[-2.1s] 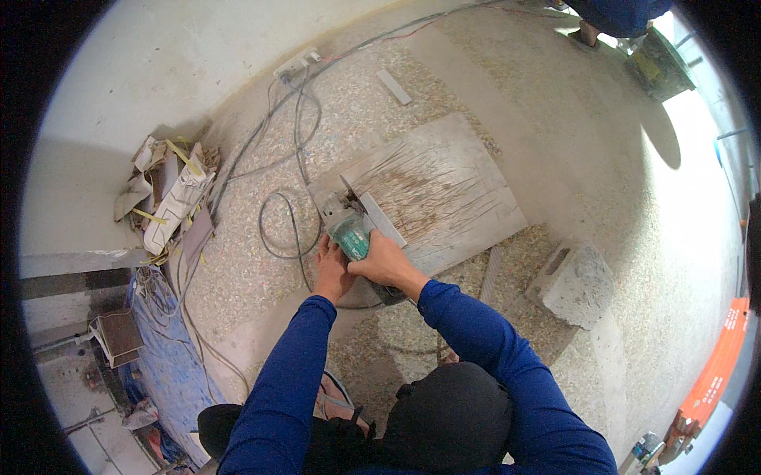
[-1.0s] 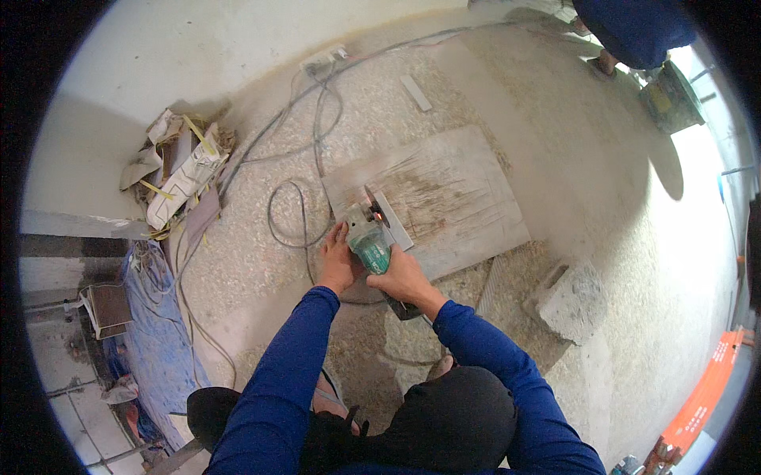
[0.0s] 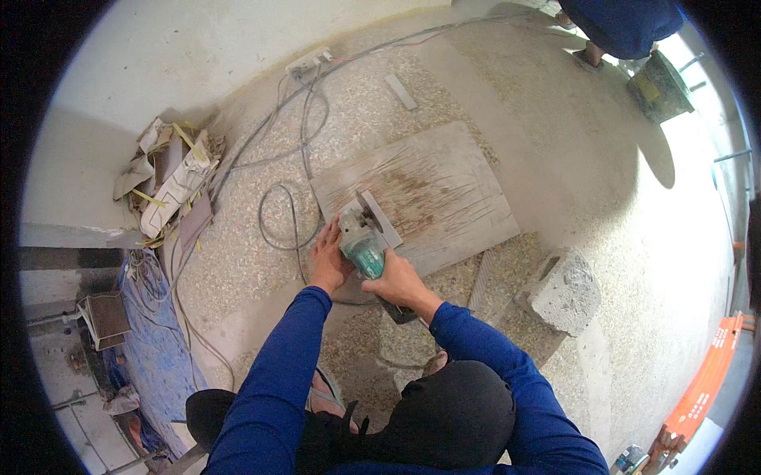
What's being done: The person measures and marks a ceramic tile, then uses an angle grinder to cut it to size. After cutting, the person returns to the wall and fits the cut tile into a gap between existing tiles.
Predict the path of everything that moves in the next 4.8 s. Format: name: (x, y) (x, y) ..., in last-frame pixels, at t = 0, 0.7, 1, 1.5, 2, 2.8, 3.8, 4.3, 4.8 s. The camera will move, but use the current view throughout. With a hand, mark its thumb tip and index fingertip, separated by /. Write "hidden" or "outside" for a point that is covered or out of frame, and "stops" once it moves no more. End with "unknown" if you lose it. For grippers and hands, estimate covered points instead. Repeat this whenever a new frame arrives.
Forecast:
green angle grinder: (366, 255) (368, 256) (368, 255) (369, 257) (374, 263) (377, 268) stops
right hand: (366, 284)/(387, 259) (367, 288)/(387, 263) (366, 285)/(387, 260) (369, 288)/(388, 262) (375, 294)/(394, 271) (376, 297)/(395, 272) (381, 304)/(401, 279) stops

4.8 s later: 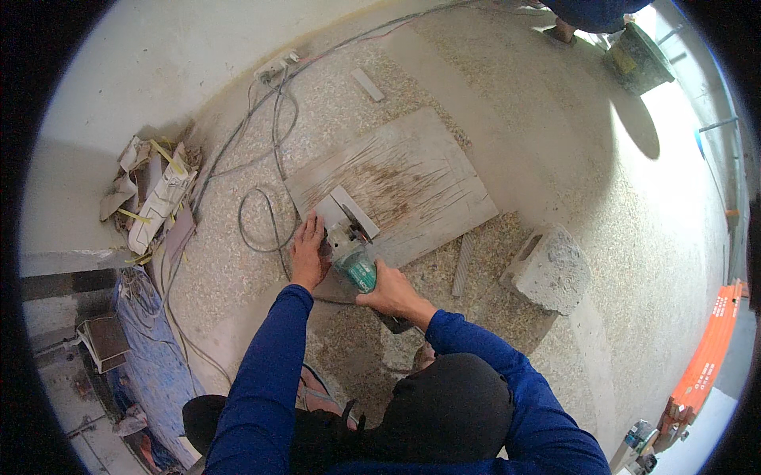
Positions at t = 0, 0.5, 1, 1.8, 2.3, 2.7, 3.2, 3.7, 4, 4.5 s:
green angle grinder: (358, 267) (360, 270) (358, 269) (334, 235) (357, 264) (362, 271) (411, 270) (459, 284) (569, 272) (569, 274)
left hand: (322, 260)/(320, 217) (326, 256)/(321, 215) (324, 258)/(320, 217) (324, 265)/(319, 238) (319, 262)/(321, 219) (326, 257)/(321, 217) (384, 255)/(385, 249) (431, 273)/(435, 272) (347, 245)/(349, 244) (366, 235)/(345, 223)
right hand: (360, 298)/(378, 268) (361, 300)/(381, 275) (361, 300)/(380, 275) (334, 269)/(351, 244) (355, 295)/(374, 269) (361, 302)/(380, 276) (402, 286)/(428, 255) (436, 290)/(466, 271) (544, 276)/(566, 280) (553, 289)/(580, 285)

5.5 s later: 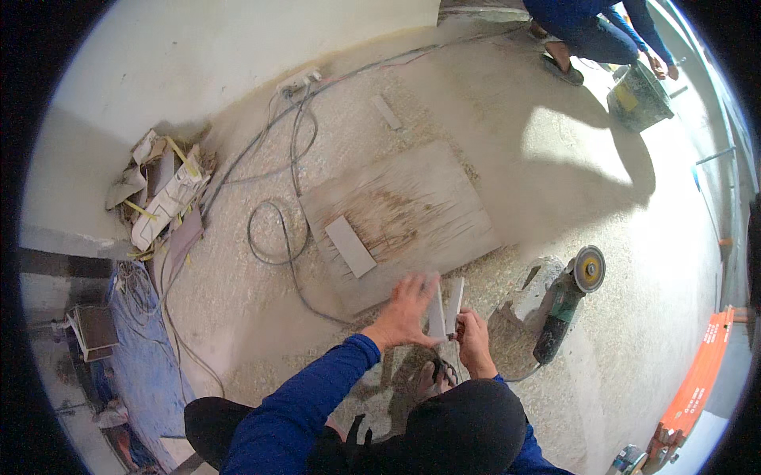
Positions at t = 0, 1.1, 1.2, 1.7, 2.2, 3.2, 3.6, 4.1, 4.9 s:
light grey rectangular tile piece: (351, 246) (351, 246) (344, 242) (328, 226) (199, 286) hidden hidden outside hidden
narrow tile offcut strip: (436, 311) hidden hidden (381, 128) (381, 128) hidden hidden hidden hidden
thin grey tile strip: (454, 305) hidden hidden (361, 91) hidden hidden hidden hidden hidden
left hand: (436, 341)/(435, 277) (164, 281)/(158, 279) (180, 269)/(173, 267) (227, 203)/(224, 193) (193, 346)/(231, 335) unknown
right hand: (459, 316)/(453, 314) (349, 220)/(363, 196) (350, 273)/(359, 243) (357, 234)/(343, 241) (253, 371)/(272, 323) (167, 376)/(207, 311) (54, 209)/(65, 200) (45, 327)/(49, 321) (77, 412)/(78, 409)

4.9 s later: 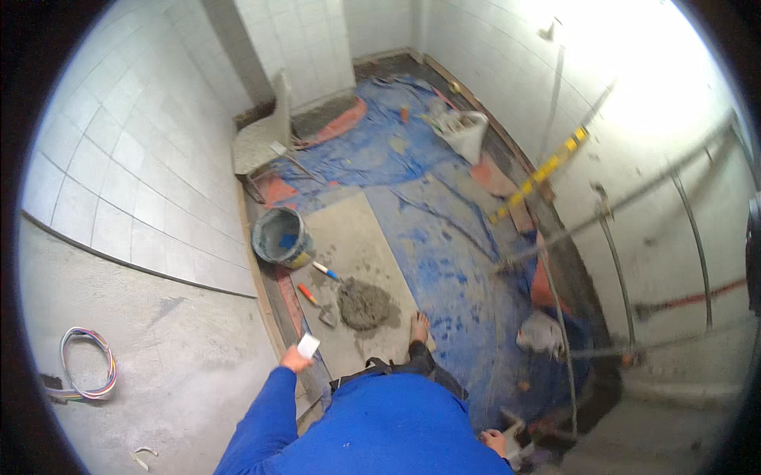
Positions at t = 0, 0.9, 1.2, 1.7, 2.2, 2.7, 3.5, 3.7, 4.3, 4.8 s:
light grey rectangular tile piece: (307, 347) (272, 271) (229, 195) (277, 212) (196, 127) (198, 38) outside outside outside outside
light grey rectangular tile piece: (278, 147) (278, 147) (278, 147) (276, 148) (267, 122) (211, 18) outside outside outside outside
left hand: (313, 363)/(303, 355) (283, 273)/(271, 278) (237, 194)/(229, 201) (277, 202)/(269, 224) (207, 120)/(198, 128) (204, 35)/(193, 38) outside outside outside outside
right hand: (483, 432)/(483, 433) (355, 151)/(358, 150) (317, 142)/(321, 143) (281, 156)/(284, 149) (267, 128)/(270, 126) (214, 23)/(214, 19) outside outside outside outside

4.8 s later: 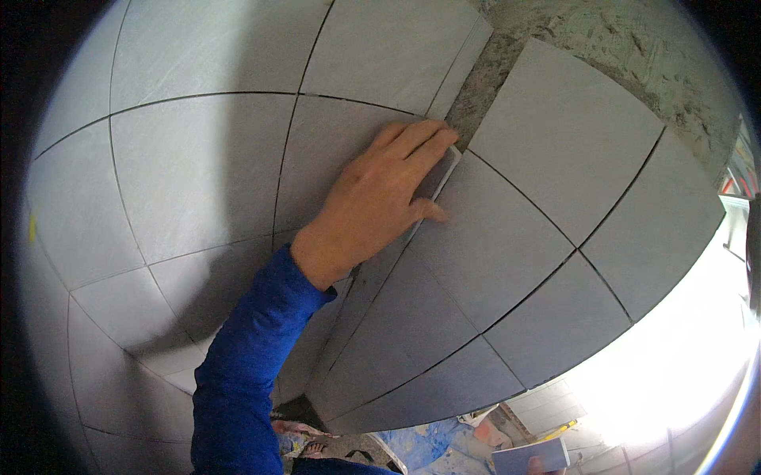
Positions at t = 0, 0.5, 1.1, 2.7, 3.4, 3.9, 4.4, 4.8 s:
light grey rectangular tile piece: (442, 176) (448, 171) (449, 175) (455, 180) (453, 180) (434, 192) hidden hidden
light grey rectangular tile piece: (530, 458) (532, 457) (678, 99) (485, 105) (491, 85) (554, 411) outside outside
left hand: (435, 205)/(451, 132) (435, 195)/(457, 135) (439, 196)/(453, 138) (445, 201)/(455, 156) (442, 202)/(451, 156) (434, 191)/(449, 146) (358, 318)/(355, 287) (375, 428)/(374, 421)
right hand: (532, 462)/(542, 455) (553, 458)/(576, 445) unknown

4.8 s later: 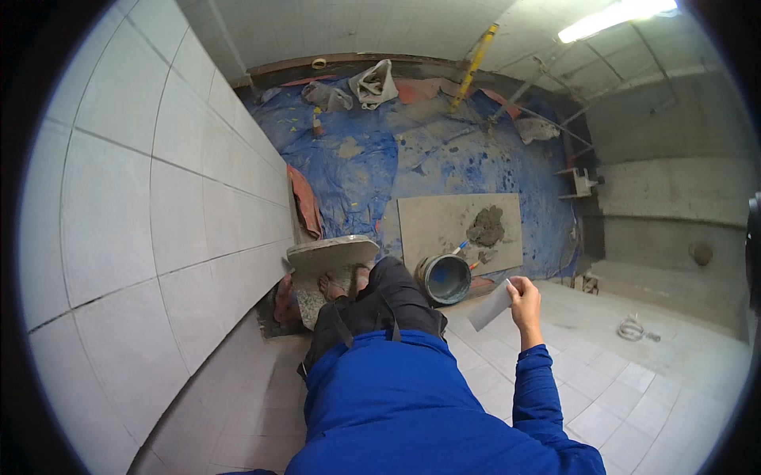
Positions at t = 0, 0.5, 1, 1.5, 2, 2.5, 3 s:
light grey rectangular tile piece: hidden hidden (344, 289) (403, 254) (408, 321) (463, 293) (493, 258)
light grey rectangular tile piece: (491, 305) (468, 217) (453, 203) (388, 234) (397, 327) (457, 303) (489, 269)
speckled foam-padded chair: (329, 268) (329, 268) (329, 268) (329, 268) (338, 279) (338, 282) (348, 259)
left hand: (212, 349)/(209, 335) (255, 356)/(253, 342) (313, 291)/(311, 281) (383, 237)/(378, 236) (395, 324)/(389, 327) (452, 305)/(450, 312) (487, 271)/(487, 278)
right hand: (511, 286)/(512, 279) (485, 218)/(478, 206) (460, 201)/(458, 198) (409, 237)/(397, 236) (337, 240)/(323, 230) (347, 270)/(335, 265) (347, 227)/(334, 233)

